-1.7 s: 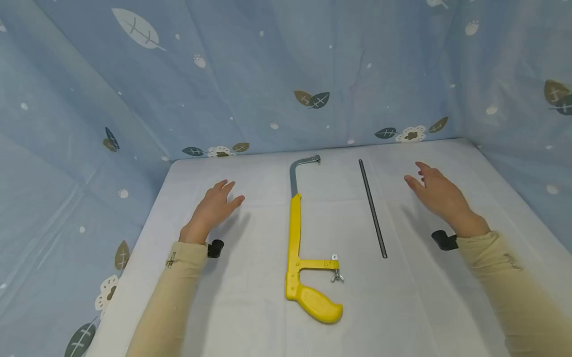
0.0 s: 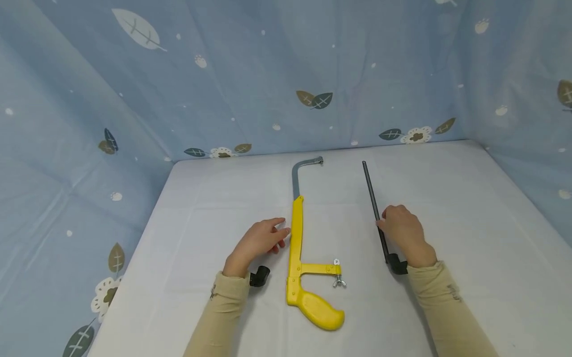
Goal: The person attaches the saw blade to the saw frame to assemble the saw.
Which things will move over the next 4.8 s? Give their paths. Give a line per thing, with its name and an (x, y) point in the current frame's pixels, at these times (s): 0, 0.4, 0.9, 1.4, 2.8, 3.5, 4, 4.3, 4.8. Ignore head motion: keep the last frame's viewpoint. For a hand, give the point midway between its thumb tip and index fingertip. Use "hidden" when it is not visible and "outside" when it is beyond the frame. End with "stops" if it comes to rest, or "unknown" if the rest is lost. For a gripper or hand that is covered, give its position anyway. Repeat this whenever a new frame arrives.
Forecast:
dark metal saw blade: (375, 211) (372, 211) (371, 211) (366, 213) (368, 199) (360, 190) (361, 192) (353, 197) (340, 204)
left hand: (286, 228) (294, 233) stops
right hand: (382, 223) (380, 226) (381, 228) (379, 227) (371, 214) (359, 201) (359, 201) (354, 205) (340, 211)

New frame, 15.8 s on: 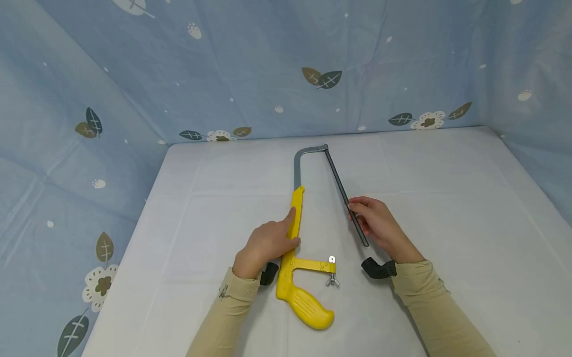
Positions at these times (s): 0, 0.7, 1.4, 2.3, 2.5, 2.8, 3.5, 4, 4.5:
yellow hacksaw frame: (291, 237) (294, 237) (299, 234) (299, 231) (299, 230) (300, 230) (302, 226) stops
dark metal saw blade: (346, 197) (339, 199) (334, 200) (334, 197) stops
left hand: (294, 225) (296, 225) (298, 222) (301, 219) stops
right hand: (348, 205) (340, 209) (335, 214) (334, 213) (335, 212) (340, 205) (353, 255) (348, 267) (347, 270)

